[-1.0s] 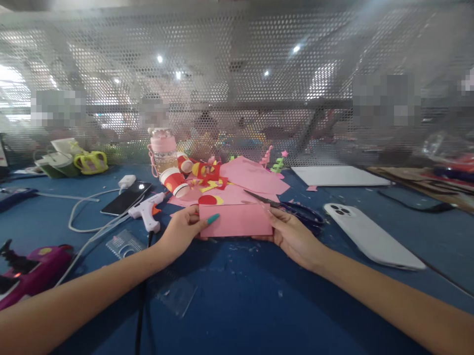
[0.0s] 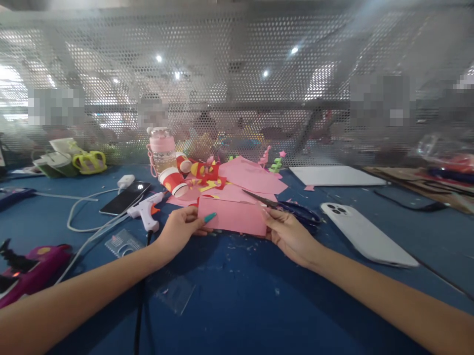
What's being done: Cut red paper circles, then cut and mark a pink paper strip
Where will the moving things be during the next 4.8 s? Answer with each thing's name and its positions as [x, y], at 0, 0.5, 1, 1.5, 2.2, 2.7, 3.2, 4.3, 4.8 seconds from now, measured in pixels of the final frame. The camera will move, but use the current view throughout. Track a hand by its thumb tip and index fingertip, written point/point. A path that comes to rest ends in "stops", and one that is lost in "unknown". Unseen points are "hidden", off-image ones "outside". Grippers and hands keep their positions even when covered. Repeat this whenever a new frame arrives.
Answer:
pink paper strip: [232, 216] [225, 211] [248, 218] [235, 249] [224, 221] [211, 206] [200, 194] [183, 165] [188, 166]
large blue-handled scissors: [284, 207] [284, 207] [284, 207] [284, 207] [284, 207] [280, 209] [278, 207] [267, 255] [278, 258]
left hand: [214, 219]/[210, 215] [204, 208]/[201, 208] [219, 246]/[240, 240] [230, 244]/[236, 210] [228, 237]/[216, 188] [220, 227]/[200, 179] [214, 216]/[189, 165] [200, 194]/[175, 127] [205, 197]/[177, 123]
right hand: [257, 219]/[252, 211] [253, 220]/[247, 217] [257, 220]/[243, 216] [241, 244]/[231, 243] [243, 240]/[237, 238] [288, 221]/[295, 213] [284, 215]/[292, 217] [275, 261]/[248, 255] [263, 243]/[264, 251]

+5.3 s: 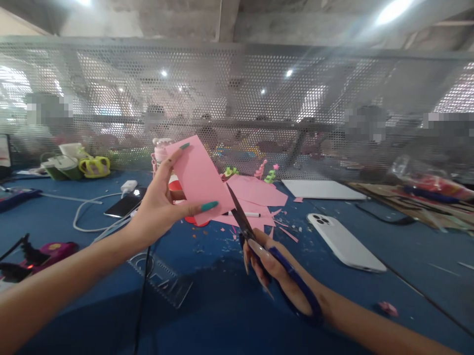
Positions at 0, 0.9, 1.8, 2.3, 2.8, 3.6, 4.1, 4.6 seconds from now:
left hand: [212, 206]/[192, 144] [217, 209]/[196, 149] [216, 211]/[193, 151] [216, 210]/[193, 152] [216, 210]/[190, 152] [217, 211]/[195, 153] [218, 212]/[195, 153] [217, 212]/[193, 157]
right hand: [251, 248]/[250, 261] [251, 248]/[251, 258] [256, 249]/[254, 259] [250, 249]/[253, 259] [252, 249]/[260, 266] [248, 246]/[264, 260] [244, 244]/[260, 264] [253, 236]/[263, 259]

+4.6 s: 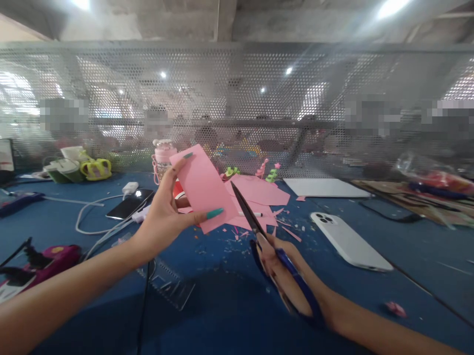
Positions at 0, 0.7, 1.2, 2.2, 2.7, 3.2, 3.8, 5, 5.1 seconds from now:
pink paper strip: [204, 188] [224, 217] [225, 227] [221, 232] [224, 231] [230, 239] [226, 238] [214, 214] [209, 217]
large blue-handled scissors: [268, 245] [294, 221] [285, 227] [284, 220] [268, 235] [267, 239] [285, 226] stops
left hand: [218, 213]/[193, 157] [225, 247]/[219, 183] [226, 256]/[222, 195] [224, 256]/[218, 204] [226, 256]/[219, 203] [228, 265]/[228, 208] [224, 245]/[225, 218] [203, 228]/[212, 220] [208, 226]/[215, 224]
right hand: [255, 237]/[266, 260] [258, 229]/[266, 232] [249, 240]/[254, 238] [255, 229]/[263, 229] [245, 239]/[254, 237] [240, 242]/[256, 246] [257, 220]/[274, 229] [259, 225]/[258, 220] [258, 224]/[256, 223]

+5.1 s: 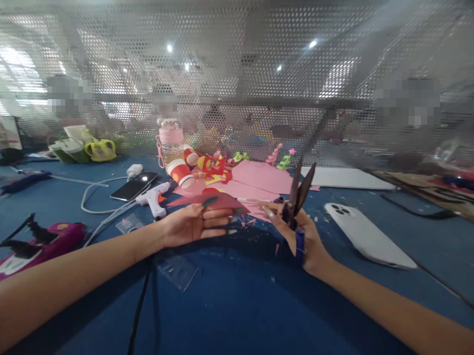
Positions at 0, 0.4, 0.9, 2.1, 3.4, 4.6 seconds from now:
pink paper strip: [214, 201] [222, 210] [218, 210] [221, 202] [222, 205] [221, 210]
large blue-handled scissors: [294, 215] [298, 209] [298, 209] [299, 209] [271, 219] [261, 218]
left hand: [212, 210]/[220, 209] [221, 215]/[218, 219] [227, 213]/[210, 175] [230, 234]/[217, 176] [232, 225]/[219, 183] [222, 212]/[216, 192]
right hand: [267, 211]/[264, 209] [268, 207]/[261, 217] [272, 208]/[277, 221] [271, 209]/[277, 224] [247, 236]/[255, 229] [252, 237]/[258, 227]

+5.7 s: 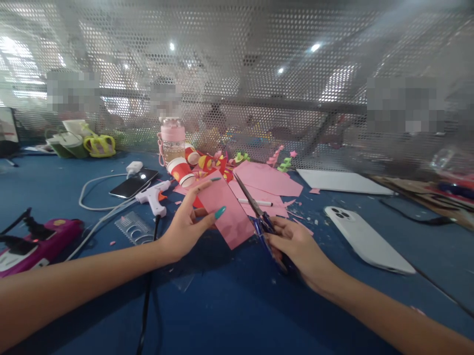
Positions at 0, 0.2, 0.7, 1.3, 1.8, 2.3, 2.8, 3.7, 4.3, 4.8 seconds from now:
pink paper strip: [226, 210] [226, 210] [225, 205] [242, 211] [241, 211] [239, 211] [236, 209] [238, 213] stops
large blue-handled scissors: [262, 219] [262, 218] [276, 209] [287, 230] [285, 230] [283, 230] [282, 229] [281, 233] stops
left hand: [224, 211]/[214, 183] [225, 217]/[214, 183] [225, 209]/[207, 176] [231, 210]/[212, 166] [237, 211]/[215, 167] [238, 213]/[216, 167] [236, 212]/[214, 166] [237, 211]/[214, 168] stops
right hand: [255, 235]/[258, 227] [255, 234]/[258, 227] [266, 216]/[266, 214] [275, 235]/[271, 259] [267, 242]/[272, 252] [273, 236]/[270, 254] [268, 239]/[272, 253] [268, 239]/[248, 240] [266, 238]/[251, 243] [274, 240]/[249, 245]

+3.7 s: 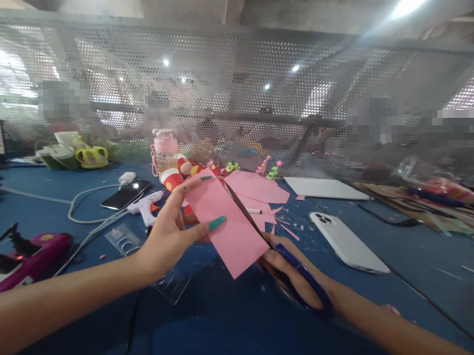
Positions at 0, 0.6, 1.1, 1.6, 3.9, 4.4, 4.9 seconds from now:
pink paper strip: [225, 223] [225, 222] [226, 225] [225, 223] [224, 232] [226, 236] [229, 237]
large blue-handled scissors: [266, 241] [266, 241] [268, 242] [267, 242] hidden hidden [269, 262]
left hand: [224, 221]/[204, 181] [223, 223]/[203, 183] [225, 224]/[204, 184] [224, 222]/[205, 182] [216, 209]/[205, 179] [216, 210]/[206, 178] [219, 213]/[206, 180]

